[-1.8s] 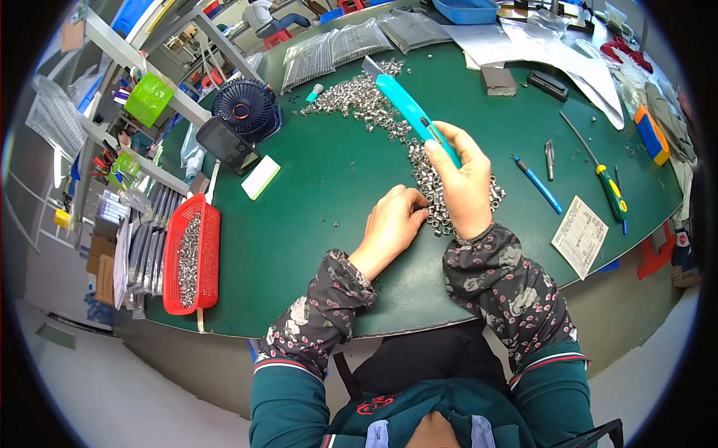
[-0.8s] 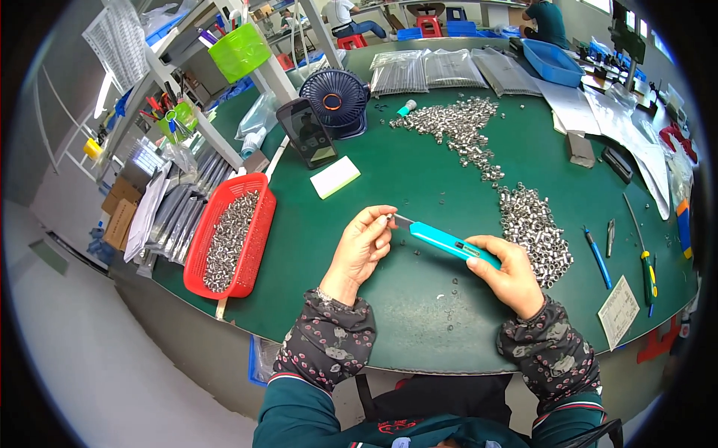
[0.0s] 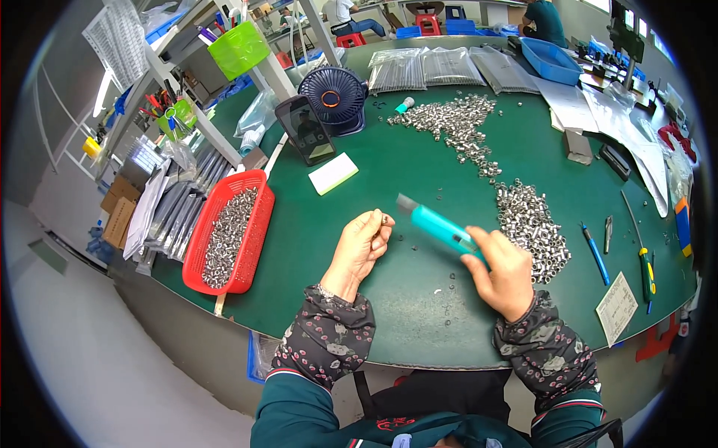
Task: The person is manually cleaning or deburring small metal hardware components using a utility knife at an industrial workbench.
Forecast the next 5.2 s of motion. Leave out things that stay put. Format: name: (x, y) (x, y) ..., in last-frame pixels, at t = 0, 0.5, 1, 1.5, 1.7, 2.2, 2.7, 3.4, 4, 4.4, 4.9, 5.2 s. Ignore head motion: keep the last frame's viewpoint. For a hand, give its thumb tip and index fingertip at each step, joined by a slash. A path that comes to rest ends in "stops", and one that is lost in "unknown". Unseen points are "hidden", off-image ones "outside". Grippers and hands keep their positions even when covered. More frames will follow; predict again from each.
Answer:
teal utility knife: (445, 230) (449, 233) (443, 245) (454, 224) (452, 227) (443, 244) (442, 244) (443, 246) (450, 231) (445, 240) stops
right hand: (470, 257)/(474, 234) (470, 257)/(474, 234) (463, 264)/(463, 248) (478, 248)/(483, 226) (474, 252)/(478, 230) (464, 264)/(465, 243) (468, 264)/(470, 240) (465, 266)/(464, 245) (472, 255)/(476, 233) (468, 260)/(470, 239) (465, 262)/(467, 242) unknown

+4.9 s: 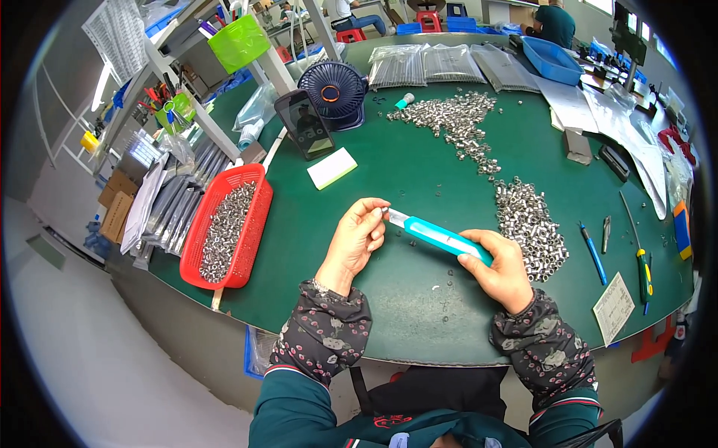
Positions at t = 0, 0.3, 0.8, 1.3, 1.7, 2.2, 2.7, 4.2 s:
teal utility knife: (442, 237) (442, 238) (442, 239) (438, 242) (530, 156) (549, 156) (540, 153) (441, 243)
small metal fitting: hidden hidden hidden hidden hidden hidden (491, 222) (388, 215)
left hand: (378, 210)/(385, 205) (383, 212)/(388, 207) (380, 210)/(388, 212) (376, 207)/(385, 223) (376, 205)/(386, 211) (490, 241)/(494, 228) (490, 229)/(487, 221) (380, 210)/(384, 211)

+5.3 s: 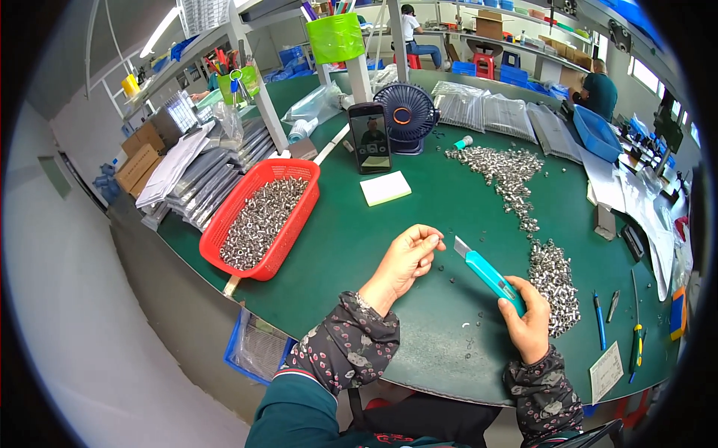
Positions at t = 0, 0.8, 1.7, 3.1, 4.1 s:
teal utility knife: (491, 277) (485, 282) (484, 286) (496, 263) (478, 282)
right hand: (504, 301)/(511, 282) (498, 307)/(502, 289) (498, 310)/(501, 293) (509, 297)/(519, 271) (494, 309)/(502, 285)

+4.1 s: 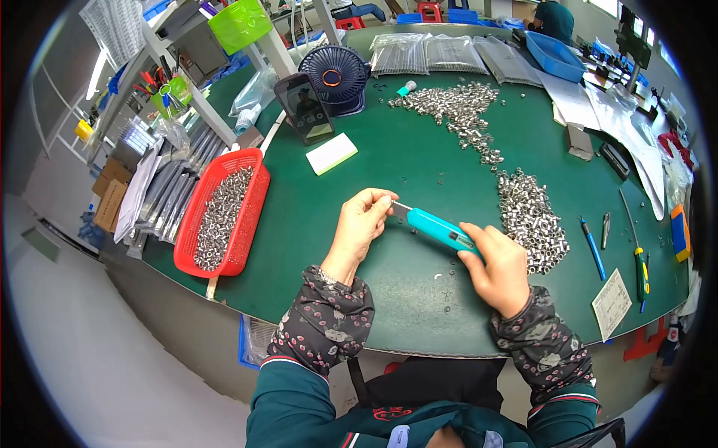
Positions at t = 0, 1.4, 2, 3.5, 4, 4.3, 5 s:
teal utility knife: (441, 230) (442, 227) (434, 227) (445, 234) (440, 229) (454, 211) (447, 228)
left hand: (390, 200)/(395, 198) (382, 194)/(385, 190) (385, 197)/(388, 192) (381, 194)/(390, 200) (382, 194)/(391, 204) (375, 191)/(387, 203) (379, 195)/(387, 191)
right hand: (466, 255)/(468, 228) (461, 255)/(462, 235) (463, 252)/(455, 243) (465, 254)/(463, 235) (467, 255)/(470, 229) (479, 245)/(486, 219) (466, 251)/(470, 231)

